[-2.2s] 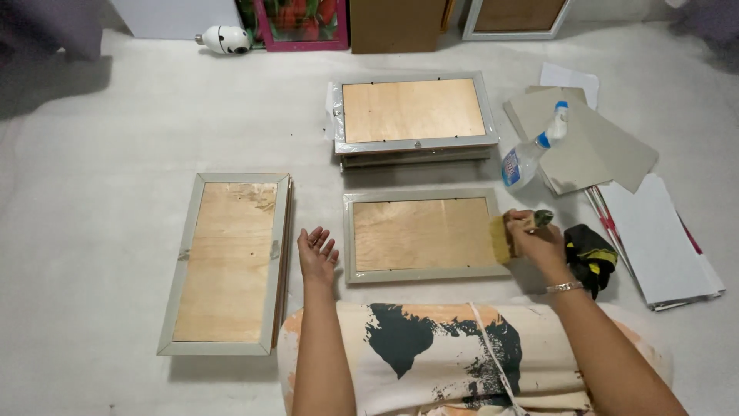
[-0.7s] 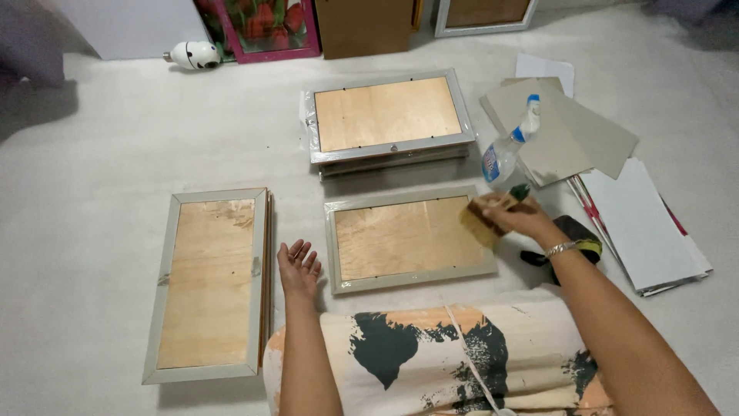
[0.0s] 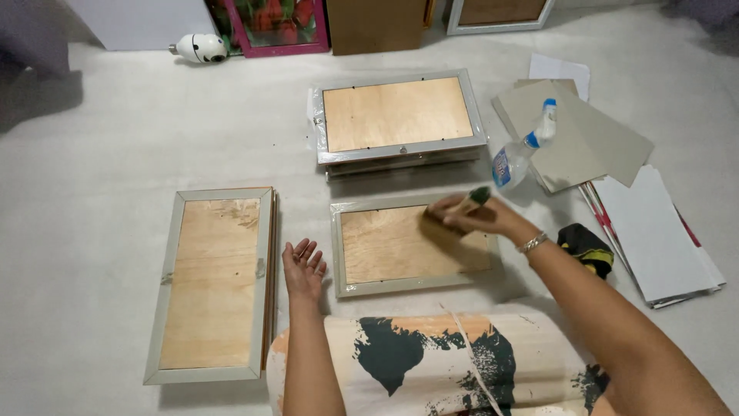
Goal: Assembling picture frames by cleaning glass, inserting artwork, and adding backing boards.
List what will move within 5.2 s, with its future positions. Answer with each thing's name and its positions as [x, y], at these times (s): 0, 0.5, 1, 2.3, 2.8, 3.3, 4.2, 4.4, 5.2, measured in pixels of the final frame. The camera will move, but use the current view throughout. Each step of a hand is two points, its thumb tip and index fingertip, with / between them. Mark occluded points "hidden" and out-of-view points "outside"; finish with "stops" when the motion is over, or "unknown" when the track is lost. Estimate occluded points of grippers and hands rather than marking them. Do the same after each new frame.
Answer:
wide paintbrush with green-tipped handle: [454, 215] [425, 202] [400, 187] [363, 239] [358, 209] [339, 194] [508, 193] [490, 200] [486, 258]
right hand: [443, 224]/[435, 213] [420, 210]/[412, 197] [395, 195]/[388, 178] [352, 242]/[349, 234] [350, 206]/[351, 200] [336, 203]/[334, 182] [502, 202]/[509, 189] [483, 192]/[488, 183] [482, 267]/[475, 252]

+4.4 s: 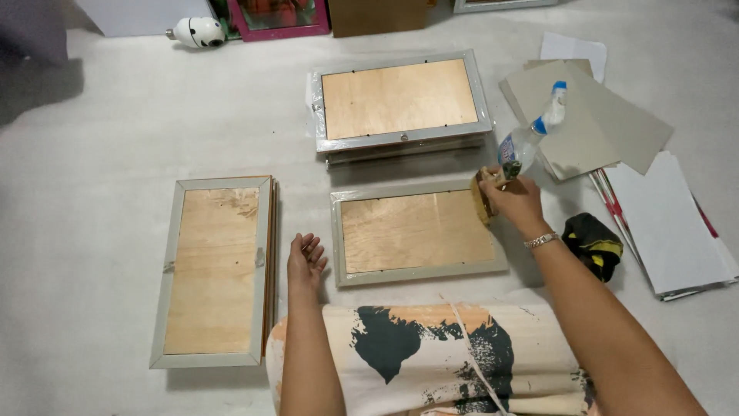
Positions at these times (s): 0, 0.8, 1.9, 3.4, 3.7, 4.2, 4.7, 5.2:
wide paintbrush with green-tipped handle: [490, 190] [476, 256] [477, 227] [499, 208] [535, 217] [537, 225] [533, 230] [533, 230]
left hand: [297, 236]/[311, 235] [296, 236]/[311, 236] [279, 241]/[298, 236] [281, 239]/[299, 237] [284, 238]/[300, 238] [293, 239]/[304, 241] [328, 249]/[319, 245] [334, 246]/[324, 233]
right hand: [483, 182]/[489, 172] [480, 259]/[473, 243] [485, 217]/[492, 210] [492, 203]/[495, 192] [524, 222]/[511, 203] [518, 239]/[510, 231] [483, 237]/[488, 224] [480, 226]/[485, 217]

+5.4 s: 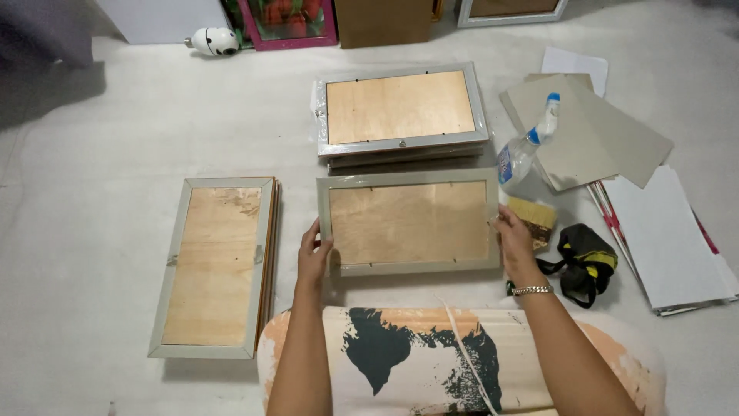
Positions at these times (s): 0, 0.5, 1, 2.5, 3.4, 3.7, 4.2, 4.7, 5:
wide paintbrush with green-tipped handle: [531, 228] [531, 228] [531, 228] [531, 228] [530, 238] [535, 236] [546, 246] [473, 259] [444, 180]
gold picture frame with plywood backing: [410, 222] [415, 206] [425, 220] [410, 233] stops
left hand: [331, 239]/[320, 222] [327, 232]/[316, 214] [307, 227]/[323, 222] [323, 247]/[319, 244] [325, 248]/[318, 244] [326, 249]/[313, 243] [329, 250]/[305, 240] [330, 239]/[298, 239] [332, 238]/[300, 239]
right hand: [494, 221]/[493, 206] [514, 206]/[509, 199] [530, 207]/[520, 206] [487, 239]/[490, 236] [517, 264]/[535, 267] [517, 262]/[539, 259] [547, 224]/[567, 224] [484, 242]/[480, 239] [467, 180]/[470, 174]

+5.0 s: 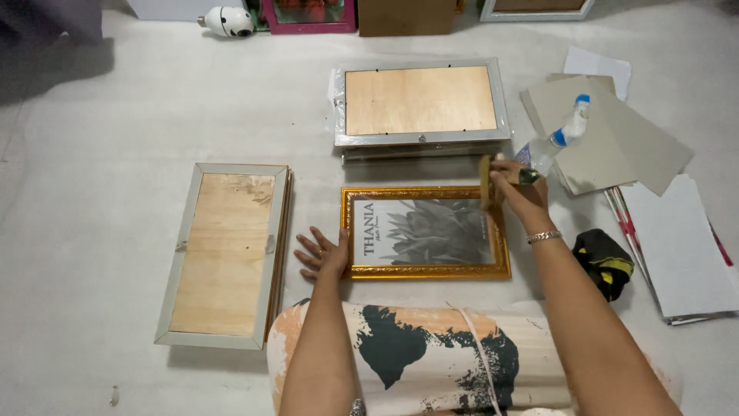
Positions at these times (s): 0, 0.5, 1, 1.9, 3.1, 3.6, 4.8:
wide paintbrush with green-tipped handle: [498, 180] [512, 172] [466, 245] [359, 172] [477, 217] [425, 231] [373, 211]
right hand: [492, 179]/[494, 172] [504, 176]/[512, 160] [473, 255]/[468, 243] [365, 177]/[370, 165] [479, 225]/[474, 213] [434, 237]/[426, 224] [374, 217]/[374, 207]

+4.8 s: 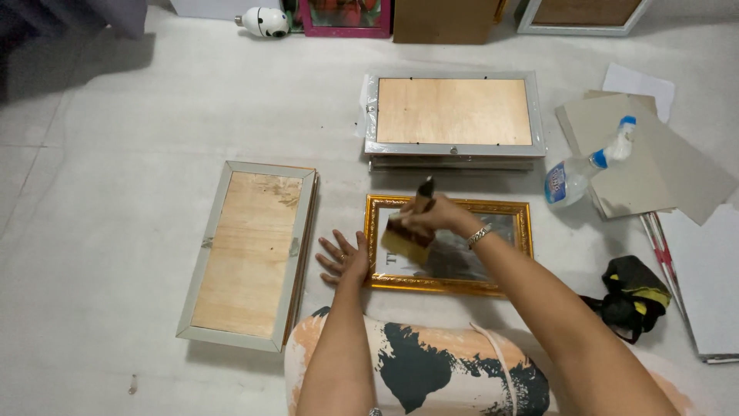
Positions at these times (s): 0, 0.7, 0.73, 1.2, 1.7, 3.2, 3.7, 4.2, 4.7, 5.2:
wide paintbrush with green-tipped handle: [412, 225] [397, 181] [396, 179] [447, 201] [471, 209] [457, 252] [447, 265] [491, 274] [593, 280] [652, 324]
left hand: [362, 233]/[333, 232] [359, 232]/[332, 230] [359, 232]/[332, 230] [361, 232]/[334, 231] [361, 233]/[333, 231] [356, 232]/[333, 229] [344, 233]/[337, 236] [325, 266]/[348, 255] [321, 274]/[345, 263] [318, 335]/[341, 312]
right hand: [401, 227]/[401, 216] [390, 187]/[389, 176] [388, 185]/[387, 173] [446, 192]/[449, 187] [470, 202]/[470, 197] [458, 245]/[457, 241] [444, 256]/[442, 249] [497, 272]/[494, 263] [600, 280]/[606, 265] [667, 324]/[679, 315]

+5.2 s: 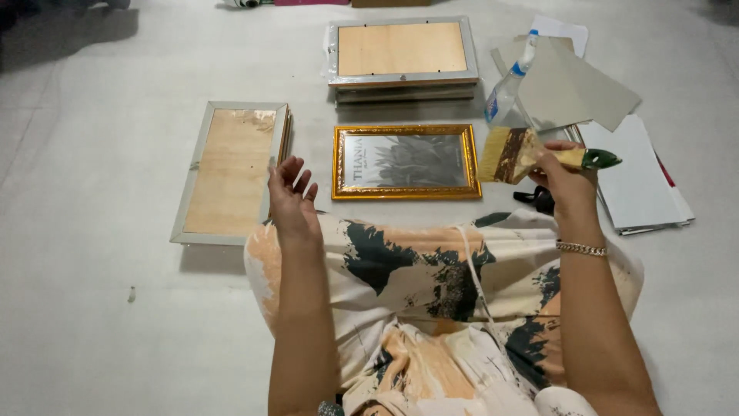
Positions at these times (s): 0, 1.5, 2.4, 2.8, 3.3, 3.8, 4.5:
wide paintbrush with green-tipped handle: [531, 157] [462, 149] [439, 147] [428, 100] [408, 91] [383, 95] [353, 83]
left hand: [269, 172]/[289, 161] [357, 174]/[358, 182] [373, 198]/[355, 206] [311, 163]/[322, 168] [312, 162]/[324, 167] [313, 161]/[320, 165] [296, 157]/[319, 163]
right hand: [540, 152]/[549, 146] [467, 131]/[464, 133] [442, 133]/[437, 133] [432, 94]/[432, 91] [413, 85]/[415, 78] [381, 87]/[385, 85] [354, 83]/[353, 84]

